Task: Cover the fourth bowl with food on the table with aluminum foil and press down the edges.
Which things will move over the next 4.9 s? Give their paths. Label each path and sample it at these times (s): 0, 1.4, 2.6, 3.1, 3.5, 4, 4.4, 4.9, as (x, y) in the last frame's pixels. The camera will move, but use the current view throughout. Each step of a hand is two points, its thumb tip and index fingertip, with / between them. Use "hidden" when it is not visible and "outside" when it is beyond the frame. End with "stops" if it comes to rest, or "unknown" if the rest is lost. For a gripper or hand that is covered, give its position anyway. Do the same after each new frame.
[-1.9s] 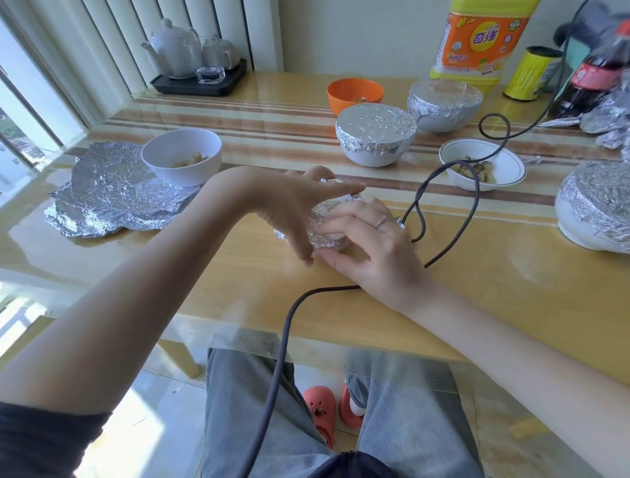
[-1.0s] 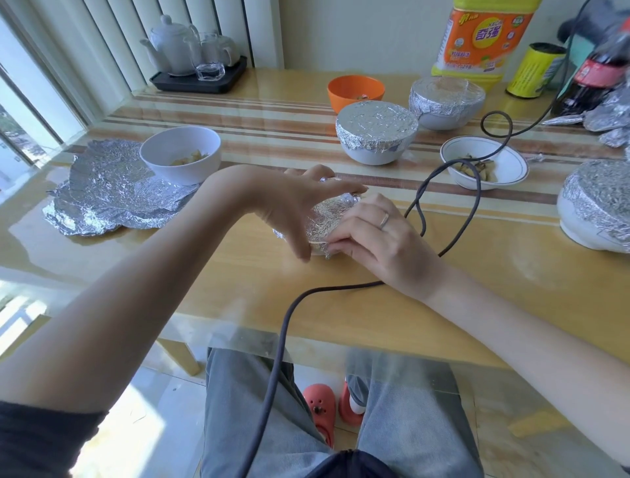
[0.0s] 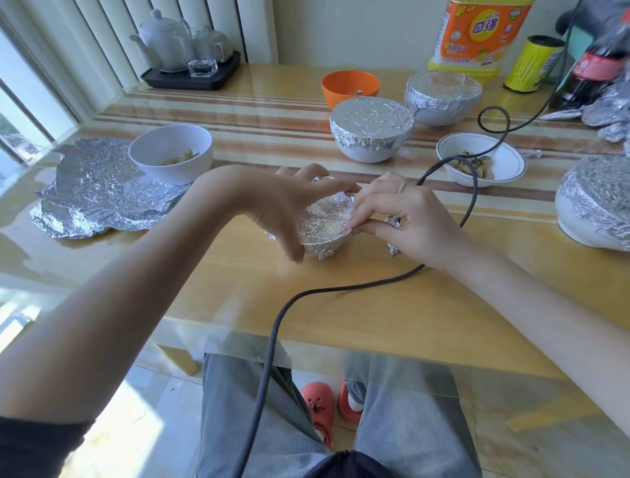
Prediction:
left hand: (296, 262)/(358, 183) (303, 265)/(358, 182) (302, 264)/(359, 185) (302, 264)/(358, 183) (335, 285)/(358, 172) (325, 255)/(370, 204) (303, 275)/(353, 163) (293, 264)/(323, 175)
right hand: (350, 224)/(349, 224) (331, 248)/(335, 240) (333, 236)/(334, 232) (344, 233)/(342, 215) (350, 242)/(348, 212) (348, 218)/(344, 220) (372, 208)/(356, 184) (357, 241)/(351, 195)

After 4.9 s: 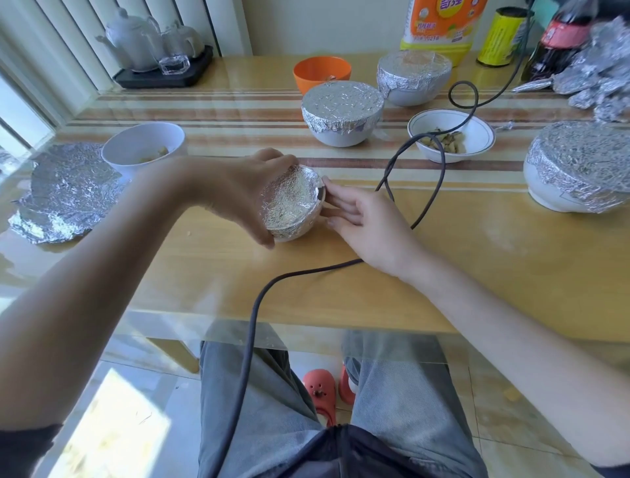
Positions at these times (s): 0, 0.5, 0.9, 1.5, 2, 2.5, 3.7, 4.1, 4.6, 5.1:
small foil-covered white bowl: (287, 202) (287, 201) (294, 199) (296, 198) (287, 216) (288, 201) (306, 201) (292, 203) stops
left hand: (271, 250)/(296, 161) (312, 235)/(316, 147) (311, 241)/(318, 160) (311, 231)/(315, 165) (354, 207)/(292, 146) (293, 256)/(312, 161) (315, 245)/(323, 148) (284, 269)/(314, 133) (291, 256)/(319, 146) (269, 261)/(318, 144)
right hand: (333, 223)/(325, 179) (336, 194)/(308, 178) (355, 209)/(317, 194) (319, 203)/(317, 203) (353, 184)/(331, 182) (297, 233)/(292, 222) (330, 209)/(328, 206) (308, 231)/(301, 213) (298, 238)/(305, 232) (306, 238)/(298, 209)

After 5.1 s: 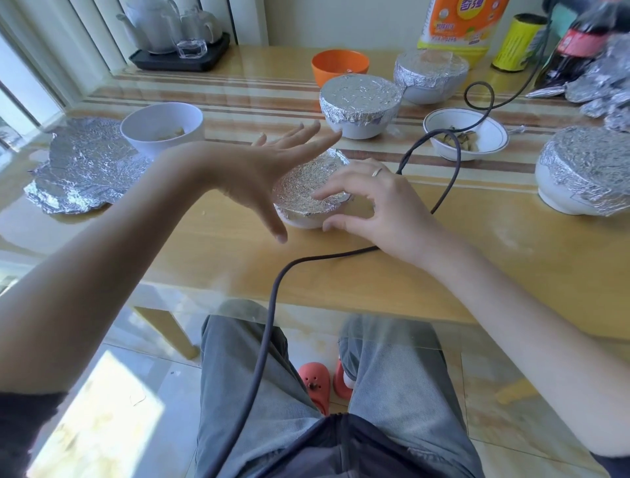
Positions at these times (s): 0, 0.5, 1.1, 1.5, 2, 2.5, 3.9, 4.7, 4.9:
left hand: (284, 244)/(338, 132) (288, 241)/(332, 128) (278, 131)/(295, 142) (275, 134)/(308, 152) (274, 125)/(300, 147) (282, 139)/(293, 159) (318, 225)/(291, 128) (293, 237)/(267, 164) (299, 227)/(289, 185)
right hand: (322, 222)/(316, 193) (320, 221)/(313, 200) (330, 137)/(320, 143) (332, 145)/(335, 164) (336, 157)/(332, 165) (327, 140)/(315, 164) (309, 223)/(327, 139) (350, 229)/(388, 150) (338, 227)/(375, 162)

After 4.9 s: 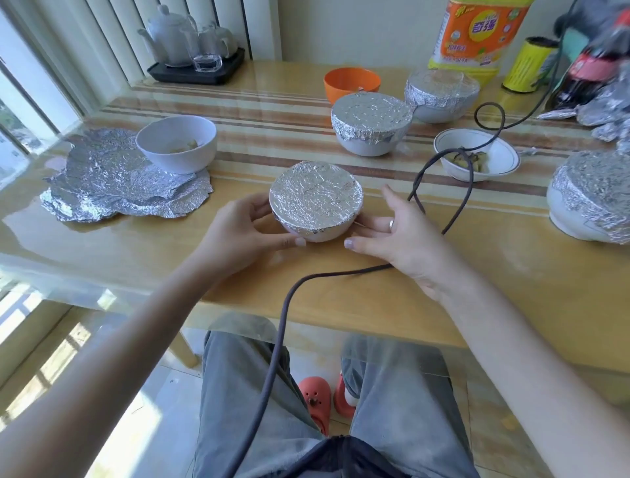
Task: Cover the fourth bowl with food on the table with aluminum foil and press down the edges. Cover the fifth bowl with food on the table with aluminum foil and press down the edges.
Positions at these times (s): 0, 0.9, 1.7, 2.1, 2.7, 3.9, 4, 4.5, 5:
small foil-covered white bowl: (316, 200) (275, 70) (276, 88) stops
orange bowl: (351, 82) (351, 82) (351, 82) (350, 83) (345, 32) (295, 145) (291, 142) (264, 136) (264, 136)
left hand: (307, 243)/(298, 200) (259, 109)/(266, 84) unknown
right hand: (346, 245)/(385, 180) (318, 97)/(300, 81) unknown

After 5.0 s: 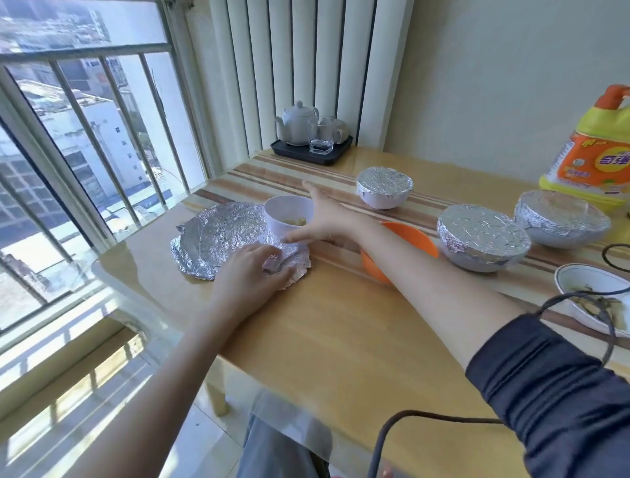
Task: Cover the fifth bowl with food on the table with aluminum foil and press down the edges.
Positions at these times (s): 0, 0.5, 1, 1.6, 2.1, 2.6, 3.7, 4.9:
orange bowl: (402, 251) (402, 251) (402, 251) (402, 251) (402, 251) (396, 260) hidden (407, 334)
white bowl with yellow food: (290, 217) (328, 194) (287, 225) (302, 236) stops
crinkled aluminum foil sheet: (234, 235) (235, 235) (192, 201) (255, 190) (397, 224) (457, 249) (402, 291) (406, 292)
left hand: (294, 266)/(280, 255) (274, 256)/(271, 256) (166, 212)/(179, 212) (207, 188)/(215, 193) (340, 221)/(344, 217) (374, 251)/(369, 261) (366, 288)/(359, 262) (434, 319)/(382, 247)
right hand: (281, 240)/(307, 178) (318, 209)/(354, 151) (280, 249)/(302, 174) (273, 169)/(277, 177) (435, 200)/(443, 204) (482, 232)/(487, 242) (446, 247)/(439, 265) (395, 267)/(384, 237)

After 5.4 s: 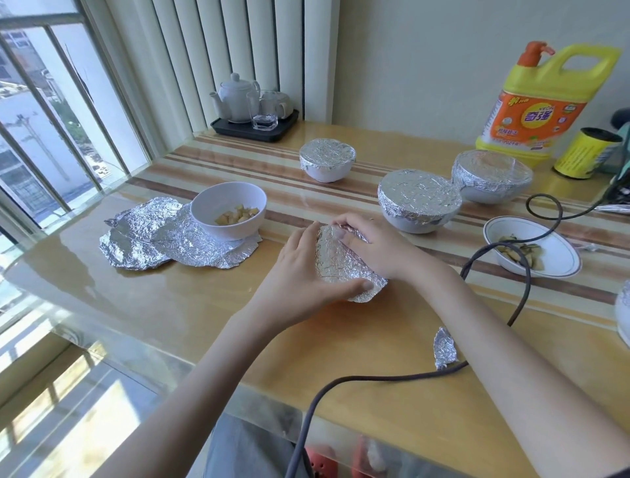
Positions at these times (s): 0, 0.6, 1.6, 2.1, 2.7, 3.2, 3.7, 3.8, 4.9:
left hand: (372, 284)/(321, 218) (367, 298)/(316, 219) (374, 289)/(319, 220) (364, 253)/(301, 203) (307, 212)/(333, 225) (348, 284)/(330, 220) (348, 318)/(330, 229) (346, 319)/(328, 229) (314, 212)/(320, 199)
right hand: (334, 230)/(329, 226) (347, 219)/(352, 246) (328, 213)/(350, 237) (367, 191)/(349, 210) (378, 219)/(359, 251) (353, 253)/(356, 220) (351, 298)/(352, 230) (348, 303)/(351, 234) (395, 223)/(392, 212)

